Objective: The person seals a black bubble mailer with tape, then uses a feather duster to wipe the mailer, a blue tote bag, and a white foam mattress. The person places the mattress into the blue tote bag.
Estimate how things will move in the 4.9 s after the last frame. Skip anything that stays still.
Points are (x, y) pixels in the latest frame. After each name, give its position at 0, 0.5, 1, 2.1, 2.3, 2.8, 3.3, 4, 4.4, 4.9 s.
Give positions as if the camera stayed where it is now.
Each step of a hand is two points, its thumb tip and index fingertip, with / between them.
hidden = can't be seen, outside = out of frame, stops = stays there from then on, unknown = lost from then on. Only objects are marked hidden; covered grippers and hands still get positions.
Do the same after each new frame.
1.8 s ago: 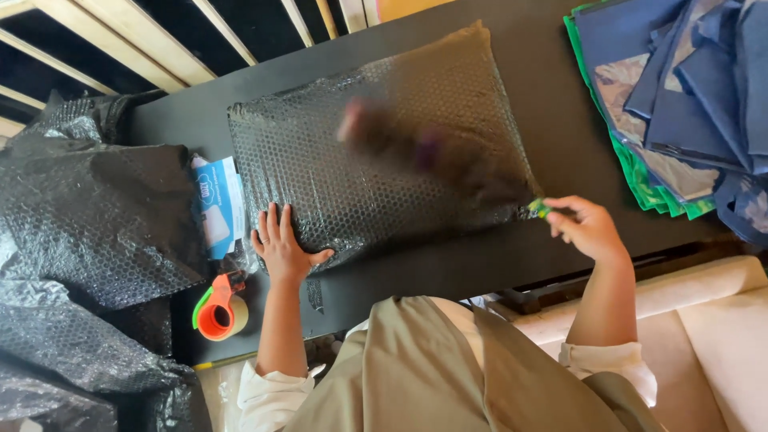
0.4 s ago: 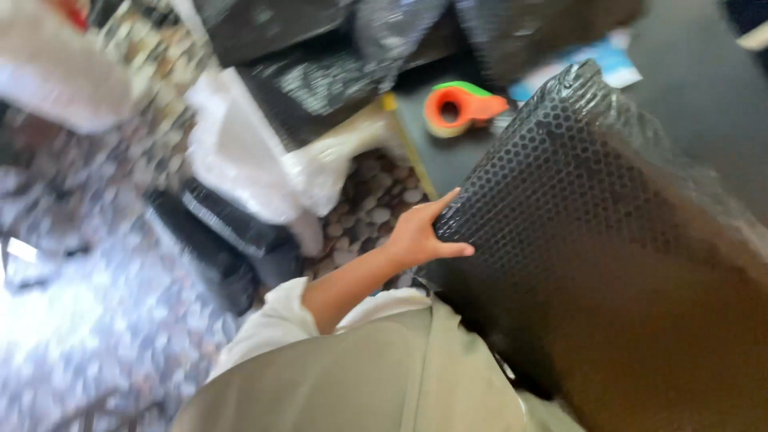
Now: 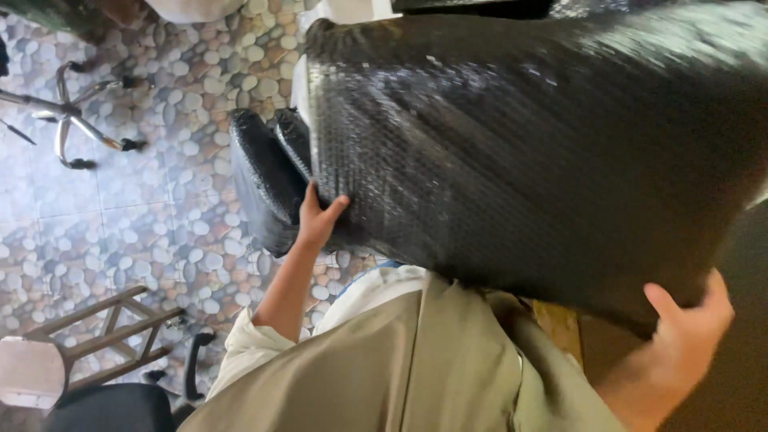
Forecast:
black bubble-wrapped parcel: (528, 162) (287, 131) (321, 168) hidden hidden hidden hidden hidden hidden hidden
blue tote bag with clear window: hidden hidden hidden outside outside outside outside outside (767, 343) (765, 350)
left hand: (349, 197)/(319, 177) (311, 171)/(294, 157) (494, 200)/(504, 191) outside/(663, 426) outside (762, 412)/(766, 406) (662, 283)/(690, 250) (677, 331)/(735, 338) (629, 284)/(670, 282) (610, 307)/(644, 298)
right hand: (640, 288)/(679, 260) (371, 182)/(383, 147) (557, 307)/(570, 296) outside outside outside (615, 364)/(613, 357) (653, 322)/(648, 317) outside outside

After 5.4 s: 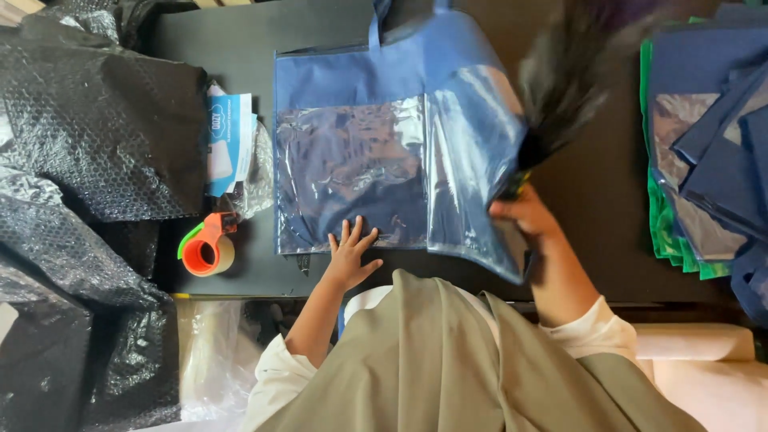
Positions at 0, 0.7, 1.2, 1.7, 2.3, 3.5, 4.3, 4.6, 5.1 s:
feather duster with green handle: (564, 90) (624, 69) (355, 176) (358, 199) (362, 146) (491, 88) (447, 205) (591, 132) (560, 130)
blue tote bag with clear window: (402, 150) (426, 145) stops
left hand: (381, 263)/(376, 231) (331, 229)/(289, 216) (325, 228)/(294, 222) (322, 229)/(286, 215) stops
right hand: (489, 207)/(492, 188) (604, 168)/(607, 169) (437, 175)/(429, 168) (448, 181)/(440, 174) (449, 170)/(445, 163) (531, 165)/(529, 158) (540, 225)/(536, 216) (612, 212)/(611, 209) (595, 214)/(596, 209)

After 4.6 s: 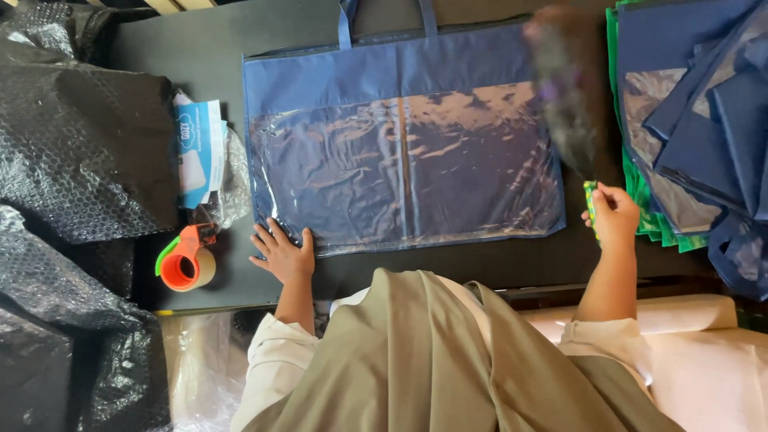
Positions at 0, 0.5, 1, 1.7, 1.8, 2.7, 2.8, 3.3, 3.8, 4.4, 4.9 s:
feather duster with green handle: (568, 114) (537, 115) (478, 167) (613, 121) (604, 118) (613, 110) stops
blue tote bag with clear window: (403, 142) (403, 142) (403, 142) (403, 142) (403, 142) (414, 104) (421, 106) (442, 147) (425, 130) (410, 137) (408, 136)
left hand: (305, 230)/(269, 219) (306, 231)/(269, 221) (308, 233)/(271, 221) (306, 231)/(269, 221) (303, 232)/(269, 223) (125, 203)/(73, 153) (195, 144)/(136, 107) (340, 235)/(305, 184) (276, 201)/(254, 202) (268, 223)/(261, 236) (270, 230)/(251, 224)
right hand: (594, 193)/(592, 190) (578, 196)/(578, 190) (560, 212)/(559, 205) (614, 206)/(616, 200) (607, 210)/(616, 199) unknown

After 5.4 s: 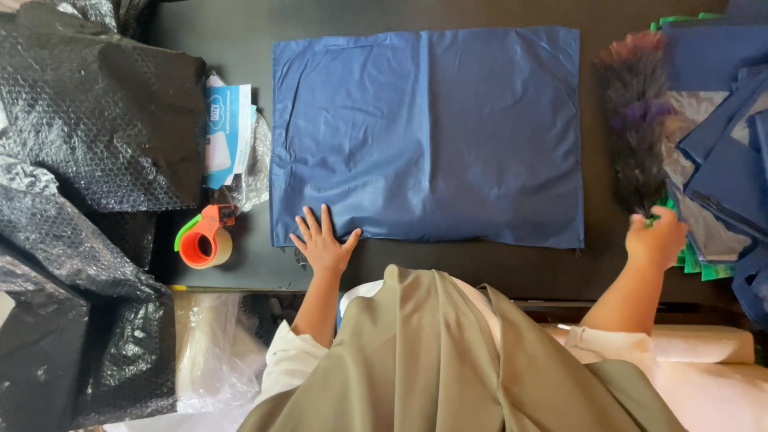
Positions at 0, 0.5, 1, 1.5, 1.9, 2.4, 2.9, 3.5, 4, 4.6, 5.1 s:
feather duster with green handle: (638, 134) (498, 103) (393, 81) (378, 92) (353, 204) (402, 211) (420, 155) (420, 199) (462, 150) (507, 148) (569, 107)
left hand: (359, 229)/(323, 205) (361, 227)/(311, 207) (362, 229)/(314, 207) (362, 229)/(315, 208) (361, 230)/(329, 232) (361, 229)/(321, 217) (360, 229)/(314, 209) (399, 227)/(359, 199) unknown
right hand: (642, 223)/(651, 216) (538, 194)/(536, 182) (453, 144)/(450, 129) (445, 153)/(442, 137) (442, 188)/(432, 177) (497, 201)/(489, 191) (525, 194)/(520, 181) (524, 207)/(517, 196) (560, 206)/(553, 194) (598, 231)/(592, 217) (615, 215)/(614, 201)

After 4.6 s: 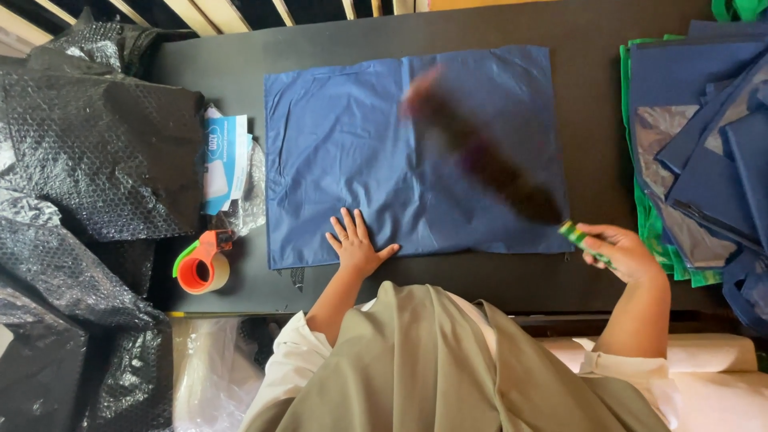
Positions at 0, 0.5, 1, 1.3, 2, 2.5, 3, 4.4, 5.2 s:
feather duster with green handle: (492, 166) (547, 126) (577, 142) (612, 165) (612, 165) (612, 165) (612, 165) (612, 165) hidden
blue tote bag with clear window: (414, 156) (414, 156) (414, 156) (414, 156) (350, 154) (334, 152) (454, 173) (415, 136) (415, 136)
bunch of black bubble wrap sheets: (72, 336) (72, 336) (72, 336) (72, 336) (72, 336) (72, 336) (72, 336) (72, 336) (92, 362)
right hand: (586, 243)/(579, 229) (600, 226)/(599, 213) (606, 235)/(610, 227) (586, 240)/(609, 235) (353, 258)/(391, 209) (383, 172)/(387, 165) (437, 259)/(431, 237) (412, 251)/(408, 206) (252, 280)/(233, 243)

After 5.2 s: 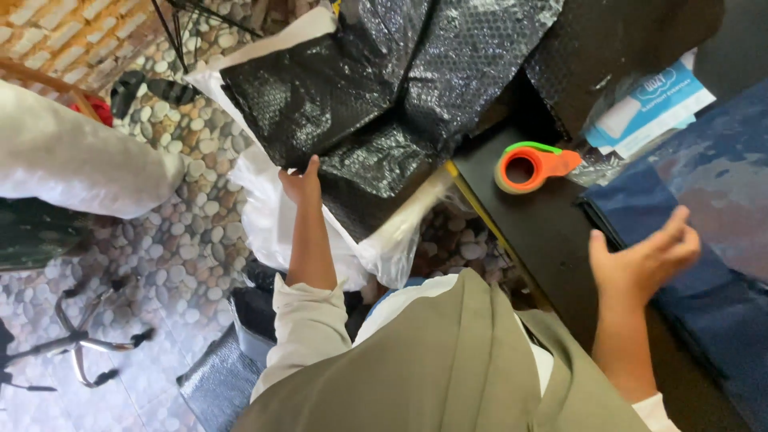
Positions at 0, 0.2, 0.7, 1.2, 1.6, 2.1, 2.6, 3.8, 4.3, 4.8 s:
bunch of black bubble wrap sheets: (354, 108) (356, 92) (381, 72) (455, 27) outside outside stops
white foam mattress in clear plastic: (360, 234) (360, 234) (360, 234) (360, 234) (360, 234) (360, 234) (323, 133) (495, 103) outside outside
left hand: (316, 157)/(286, 169) (325, 147)/(306, 141) (328, 137)/(330, 135) (390, 97)/(408, 86) outside (326, 119)/(286, 109) (309, 165)/(296, 181) (449, 271)/(456, 265) (714, 379)/(711, 358) (707, 249)/(679, 194)
right hand: (595, 235)/(669, 212) (447, 212)/(438, 156) (418, 129)/(432, 89) (518, 111)/(523, 94) outside (608, 7)/outside (372, 156)/(386, 141) (690, 191)/outside outside outside

